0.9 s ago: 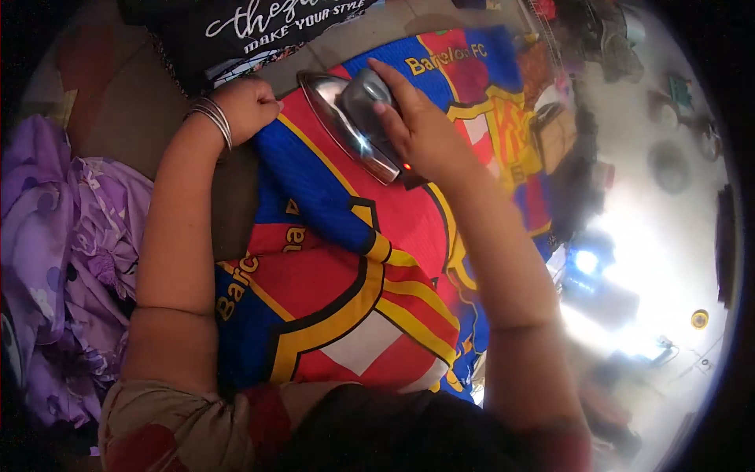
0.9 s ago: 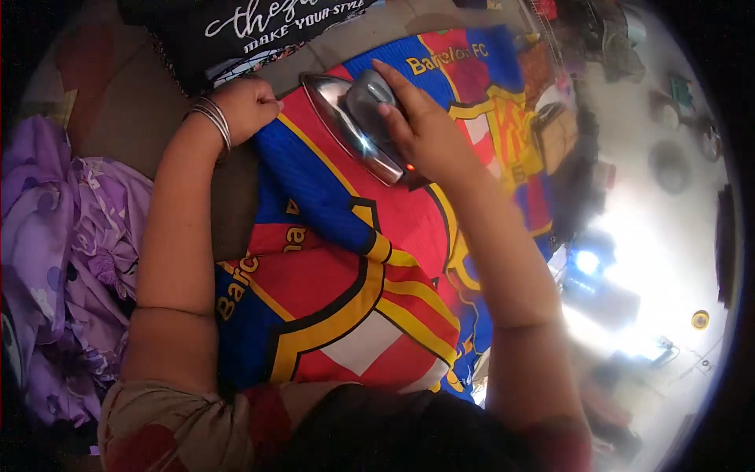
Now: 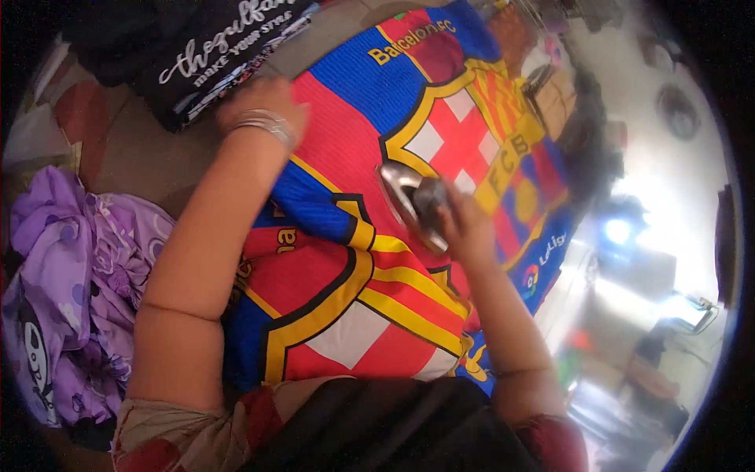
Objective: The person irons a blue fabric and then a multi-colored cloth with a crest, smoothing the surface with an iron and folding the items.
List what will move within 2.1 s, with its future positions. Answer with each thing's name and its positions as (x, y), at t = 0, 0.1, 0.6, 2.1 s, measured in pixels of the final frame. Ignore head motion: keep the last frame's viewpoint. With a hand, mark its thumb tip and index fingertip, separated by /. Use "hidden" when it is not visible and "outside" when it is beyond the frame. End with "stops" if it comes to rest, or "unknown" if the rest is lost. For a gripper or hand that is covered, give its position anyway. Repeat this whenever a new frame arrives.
clothes iron: (418, 205) (442, 168) (463, 215) (535, 376)
multi-colored Barcelona crest cloth: (395, 224) (395, 224) (395, 224) (465, 267)
left hand: (310, 109)/(289, 93) (362, 108)/(348, 74) (368, 108)/(368, 70) (234, 340)/(223, 295)
right hand: (442, 204)/(446, 172) (464, 163)/(473, 137) (478, 219)/(485, 198) (539, 389)/(544, 386)

